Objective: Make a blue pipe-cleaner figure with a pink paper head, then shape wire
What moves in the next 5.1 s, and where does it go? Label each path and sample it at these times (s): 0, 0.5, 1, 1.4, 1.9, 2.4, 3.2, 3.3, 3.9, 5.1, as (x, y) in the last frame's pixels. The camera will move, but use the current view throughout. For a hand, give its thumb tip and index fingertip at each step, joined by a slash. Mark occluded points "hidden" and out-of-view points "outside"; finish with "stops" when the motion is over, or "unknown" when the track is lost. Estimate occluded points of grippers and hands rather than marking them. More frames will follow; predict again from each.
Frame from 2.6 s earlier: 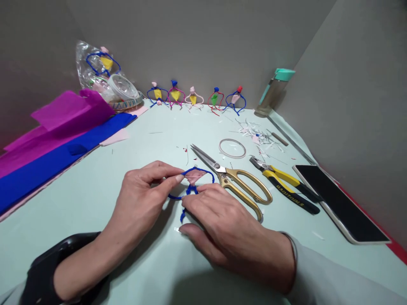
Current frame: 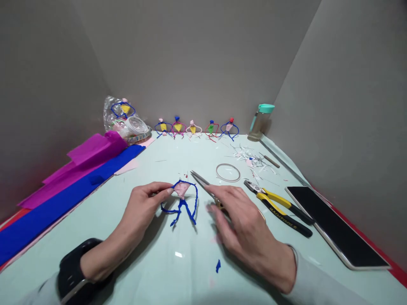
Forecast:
blue pipe-cleaner figure with pink paper: (182, 197) (182, 203) (179, 202) (181, 211) (183, 212) (193, 191) (187, 199) (186, 200) (189, 206) (189, 202)
left hand: (177, 190)/(178, 191) (176, 189)/(182, 185) (176, 191)/(180, 192) (180, 195)/(183, 196) (182, 199)/(185, 191) (183, 193)/(184, 185) (186, 201)/(185, 185) (186, 202)/(186, 185) (189, 203)/(189, 188) (188, 200)/(187, 184)
right hand: (215, 206)/(203, 189) (217, 200)/(207, 192) (201, 206)/(193, 192) (199, 212)/(196, 199) (202, 213)/(202, 202) (213, 190)/(210, 187) (207, 204)/(197, 191) (206, 207)/(195, 198) (202, 214)/(200, 211) (203, 209)/(199, 206)

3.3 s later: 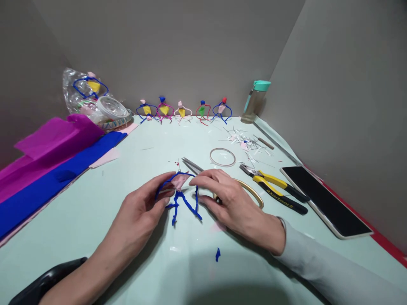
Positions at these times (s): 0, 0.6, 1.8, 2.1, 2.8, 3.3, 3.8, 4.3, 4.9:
blue pipe-cleaner figure with pink paper: (179, 191) (182, 197) (182, 193) (183, 193) (185, 188) (182, 188) (181, 190) (183, 187) (184, 182)
left hand: (178, 194)/(177, 175) (182, 195)/(181, 178) (181, 192)/(178, 173) (183, 198)/(176, 173) (186, 190)/(175, 171) (192, 197)/(178, 167) (189, 194)/(178, 167) (190, 195)/(177, 165) (169, 169)/(175, 166)
right hand: (201, 196)/(188, 188) (197, 204)/(195, 201) (198, 199)/(194, 196) (196, 200)/(190, 193) (196, 197)/(198, 201) (197, 194)/(191, 196) (202, 189)/(189, 194) (201, 184)/(190, 185) (202, 181)/(196, 173)

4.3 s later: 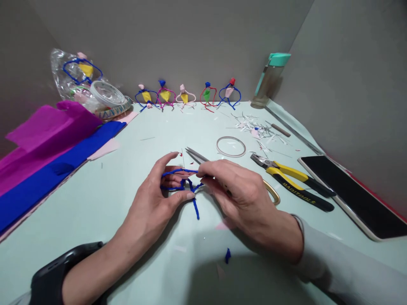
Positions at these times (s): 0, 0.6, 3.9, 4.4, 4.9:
blue pipe-cleaner figure with pink paper: (186, 180) (187, 175) (183, 170) stops
left hand: (195, 189)/(179, 155) (169, 160)/(176, 157) unknown
right hand: (207, 178)/(194, 178) (208, 173)/(201, 165) (259, 110)/(257, 116) (176, 220)/(187, 218) (181, 216)/(172, 201)

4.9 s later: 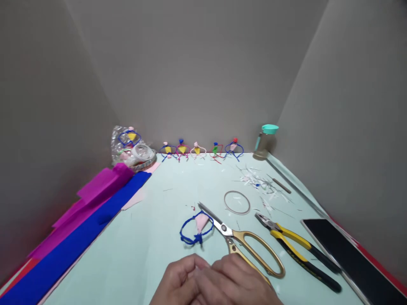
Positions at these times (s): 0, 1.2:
left hand: (207, 268)/(207, 281) (212, 288)/(213, 288)
right hand: (201, 287)/(193, 269) (220, 289)/(209, 261)

